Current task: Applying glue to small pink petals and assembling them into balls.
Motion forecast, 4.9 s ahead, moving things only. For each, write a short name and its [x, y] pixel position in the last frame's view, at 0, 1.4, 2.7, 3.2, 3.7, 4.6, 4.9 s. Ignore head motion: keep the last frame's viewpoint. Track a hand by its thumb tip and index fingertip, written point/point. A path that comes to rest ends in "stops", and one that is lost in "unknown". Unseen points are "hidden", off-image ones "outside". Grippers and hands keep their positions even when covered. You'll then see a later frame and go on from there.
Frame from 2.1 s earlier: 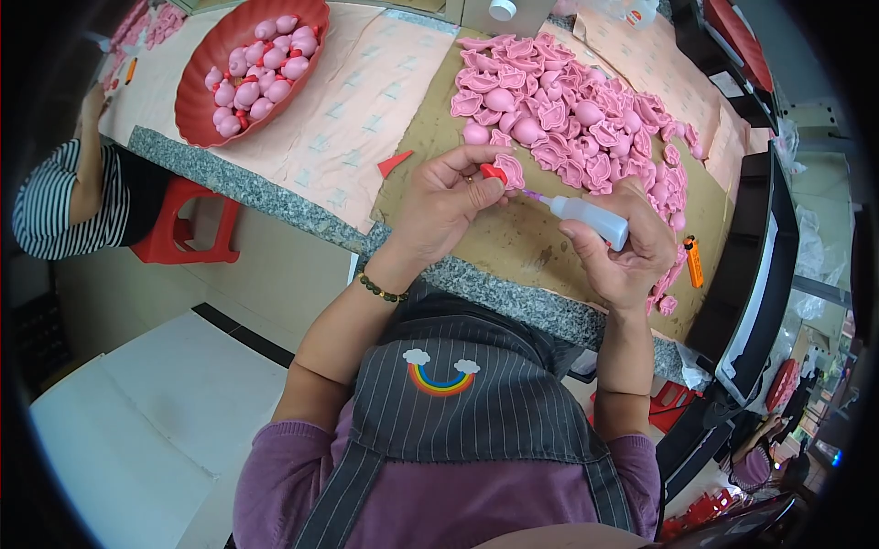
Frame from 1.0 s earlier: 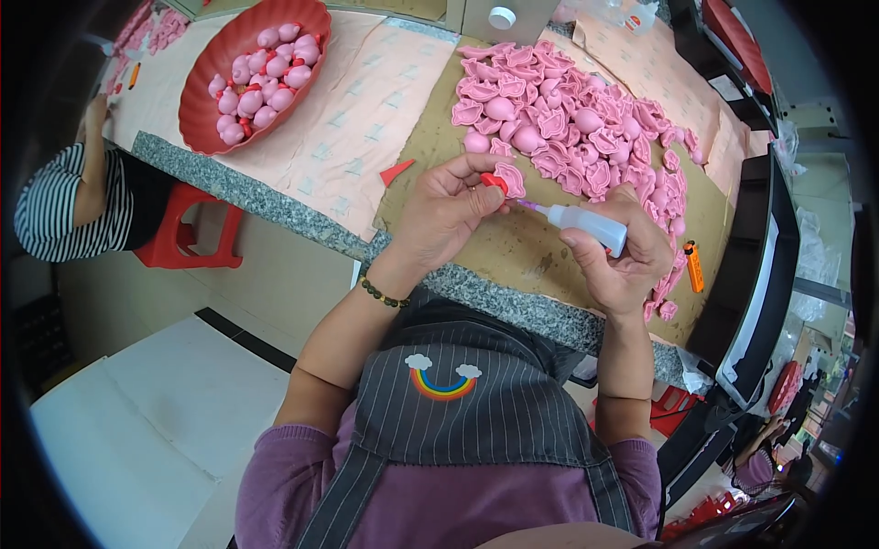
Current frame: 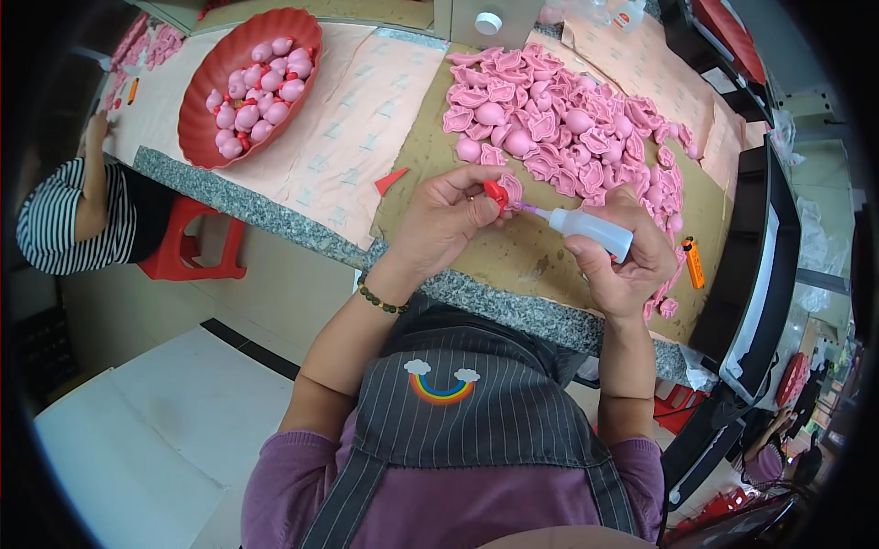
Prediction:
small glue bottle with purple nozzle: [592, 232] [701, 163] [592, 249] [601, 254] [605, 255] [590, 259] [588, 258]
pink half shell with red feet attached: [504, 194] [495, 197] [525, 197] [528, 206] [533, 217] [537, 224] [536, 225]
left hand: [490, 201]/[504, 170] [485, 208]/[495, 172] [510, 203]/[526, 182] [516, 208]/[535, 190] [524, 222]/[537, 199] [529, 233]/[540, 206] [531, 237]/[541, 206]
right hand: [570, 236]/[591, 216] [671, 149]/[679, 150] [557, 232]/[563, 210] [554, 245]/[559, 212] [558, 244]/[575, 218] [551, 241]/[561, 217] [550, 242]/[557, 220]

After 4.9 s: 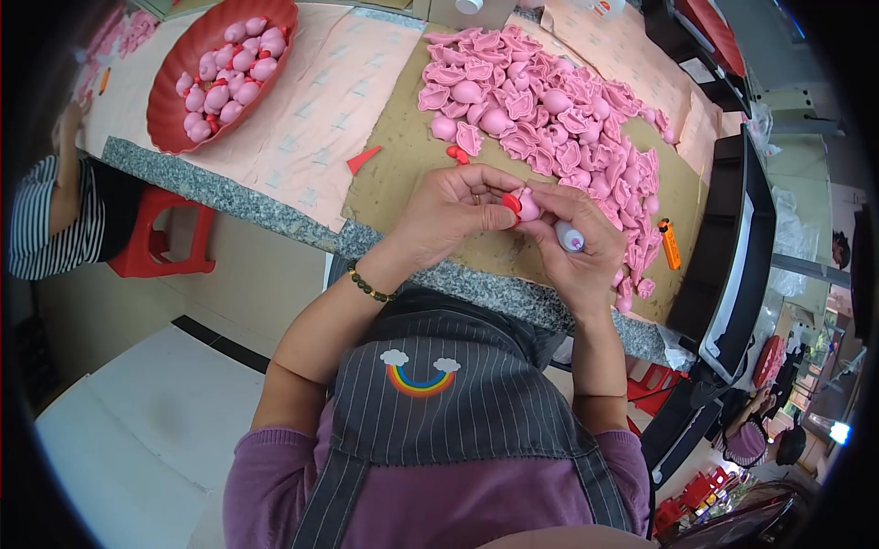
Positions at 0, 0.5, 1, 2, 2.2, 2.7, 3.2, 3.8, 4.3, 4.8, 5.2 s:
small glue bottle with purple nozzle: [569, 236] [562, 239] [562, 244] [561, 248] [566, 240] [558, 241] [556, 221] [566, 231] [562, 224] [564, 223] [567, 234]
pink half shell with red feet attached: [515, 203] [514, 205] [515, 217] [517, 219] [517, 213] [503, 209] [514, 200] [528, 219] [523, 196] [520, 208] [523, 214]
rounded pink half shell: [529, 206] [526, 208] [528, 214] [529, 218] [529, 215] [522, 216] [502, 204] [517, 222] [515, 201] [523, 213] [525, 219]
left hand: [510, 215]/[520, 184] [511, 218]/[518, 189] [513, 225]/[519, 197] [515, 224]/[521, 204] [519, 226]/[529, 199] [507, 213]/[514, 195] [521, 230]/[527, 182] [515, 227]/[524, 202] [502, 206]/[520, 180] [512, 231]/[524, 198] [510, 230]/[520, 199]
right hand: [529, 220]/[537, 197] [521, 223]/[531, 197] [510, 237]/[531, 203] [511, 238]/[532, 205] [514, 234]/[535, 199] [506, 228]/[527, 205] [521, 213]/[518, 191] [520, 227]/[529, 209] [524, 225]/[533, 184] [524, 227]/[537, 196] [522, 236]/[533, 209]

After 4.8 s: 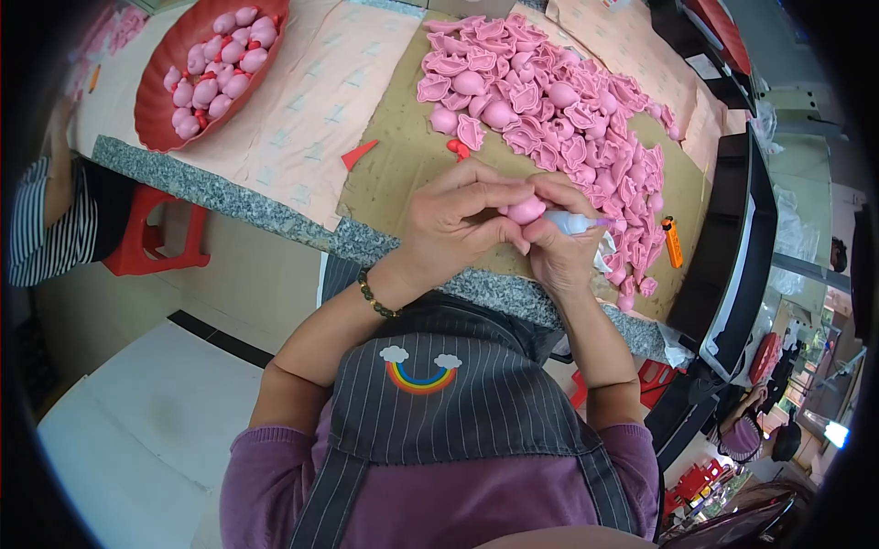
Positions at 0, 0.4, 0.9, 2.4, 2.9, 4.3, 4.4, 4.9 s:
small glue bottle with purple nozzle: [569, 222] [571, 233] [576, 226] [560, 231] [545, 228] [580, 190] [579, 194] [573, 197]
pink half shell with red feet attached: [523, 206] [526, 212] [527, 208] [523, 216] [401, 137] hidden hidden hidden
rounded pink half shell: [526, 211] [528, 218] [529, 215] [532, 215] [412, 133] hidden hidden hidden
small red plastic feet piece: [459, 148] [459, 148] [459, 148] [459, 148] [459, 148] [549, 174] stops
hollow pink half shell: [470, 132] [470, 132] [470, 132] [470, 132] [470, 132] [525, 152] [523, 150] [531, 164]
left hand: [514, 230]/[528, 196] [512, 229]/[524, 197] [515, 224]/[527, 195] [504, 212]/[526, 202] [407, 147]/[404, 130] [518, 178]/[532, 166] [514, 178]/[532, 169] [518, 183]/[528, 176]
right hand: [527, 226]/[541, 194] [525, 235]/[537, 207] [534, 230]/[542, 202] [508, 228]/[527, 201] [503, 218]/[502, 191] [531, 186]/[542, 158] stops

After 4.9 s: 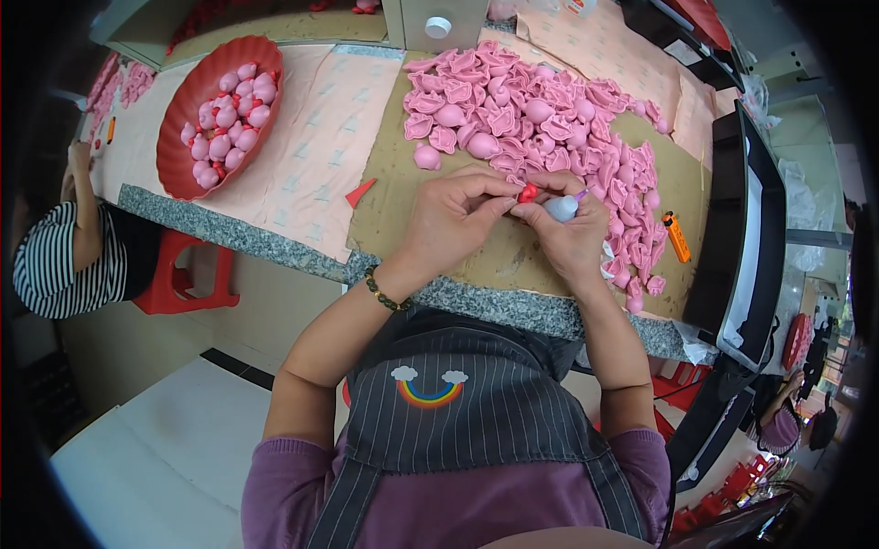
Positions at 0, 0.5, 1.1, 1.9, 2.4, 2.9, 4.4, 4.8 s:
small glue bottle with purple nozzle: [562, 207] [553, 211] [563, 214] [560, 230] [555, 225] [642, 174] [590, 209] [580, 209]
small red plastic feet piece: [527, 194] [527, 202] [502, 194] [507, 210] [507, 208] [486, 185] [493, 184] [494, 186]
hollow pink half shell: [515, 183] [514, 199] [518, 193] [520, 213] [521, 210] [506, 198] [508, 183] [511, 189]
left hand: [508, 202]/[516, 195] [510, 206]/[514, 165] [506, 205]/[515, 172] [508, 225]/[510, 171] [504, 224]/[507, 174] [491, 196]/[494, 154] [493, 193]/[502, 166] [495, 194]/[504, 171]
right hand: [518, 201]/[530, 175] [512, 207]/[527, 190] [518, 207]/[518, 191] [525, 216]/[523, 213] [521, 220]/[519, 204] [610, 168]/[616, 139] [571, 213]/[588, 196] [559, 213]/[577, 198]

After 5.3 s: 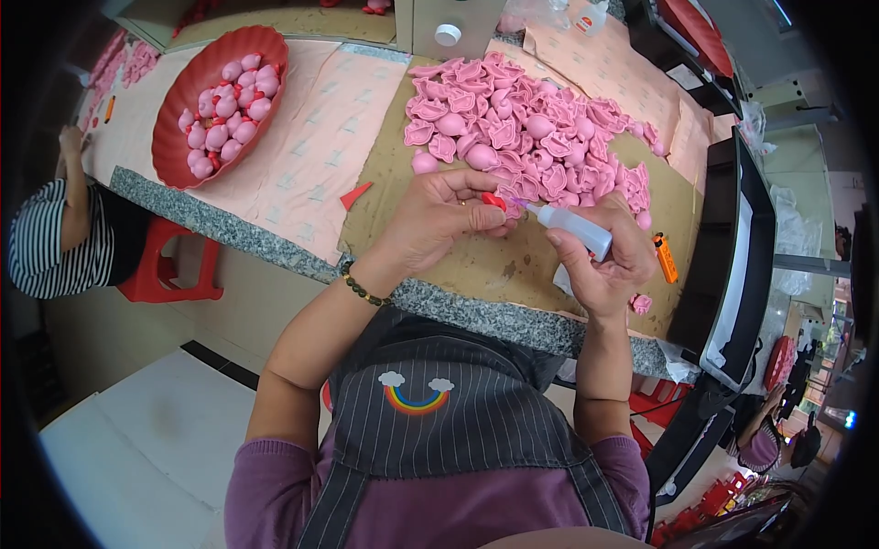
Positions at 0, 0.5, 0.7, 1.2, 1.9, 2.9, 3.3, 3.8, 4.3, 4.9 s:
small red plastic feet piece: [493, 200] [493, 202] [494, 204] [494, 203] [487, 195] [480, 187] [480, 186] [479, 185] [478, 185] [488, 191]
hollow pink half shell: [510, 203] [510, 204] [510, 206] [510, 203] [502, 191] [496, 181] [495, 181] [495, 182] [494, 181] [504, 188]
left hand: [491, 209]/[504, 185] [492, 212]/[505, 186] [495, 216]/[507, 190] [495, 214]/[507, 186] [488, 204]/[497, 174] [485, 197]/[492, 162] [481, 193]/[491, 161] [481, 194]/[490, 164] stops
right hand: [553, 230]/[572, 218] [559, 229]/[579, 217] [555, 228]/[576, 218] [560, 225]/[578, 214] [567, 219]/[579, 214] [555, 227]/[569, 216] [561, 224]/[576, 215] [563, 223]/[577, 217] [561, 223]/[576, 218] [557, 236]/[580, 223]

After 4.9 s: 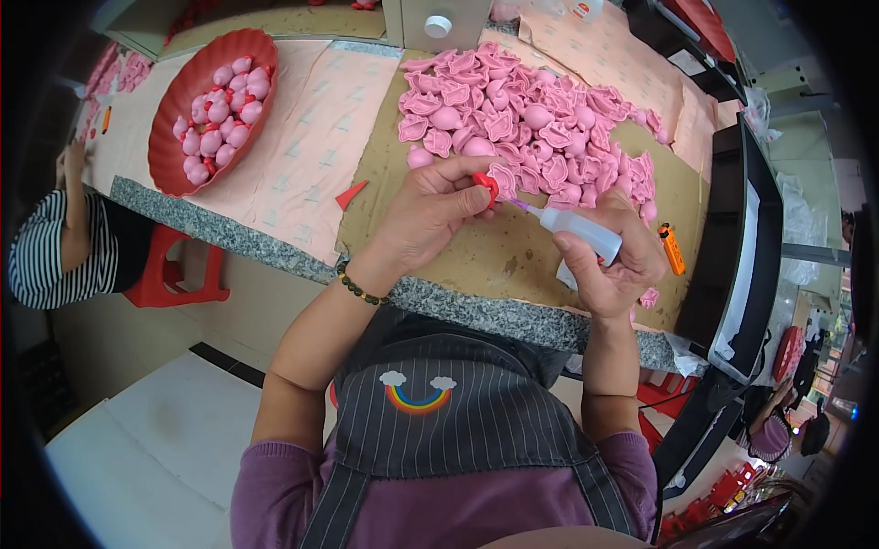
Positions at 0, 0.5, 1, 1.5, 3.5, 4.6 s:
small glue bottle with purple nozzle: [581, 232] [577, 233] [580, 233] [602, 222] [574, 235] [564, 236]
small red plastic feet piece: [486, 185] [488, 191] [485, 187] [482, 184] [499, 194] [504, 203]
hollow pink half shell: [503, 181] [503, 185] [501, 182] [500, 179] [512, 191] [513, 198]
right hand: [558, 231]/[581, 217] [551, 233]/[578, 218] [556, 232]/[578, 219] [575, 233]/[596, 211] [529, 219]/[539, 189] [520, 219]/[532, 197]

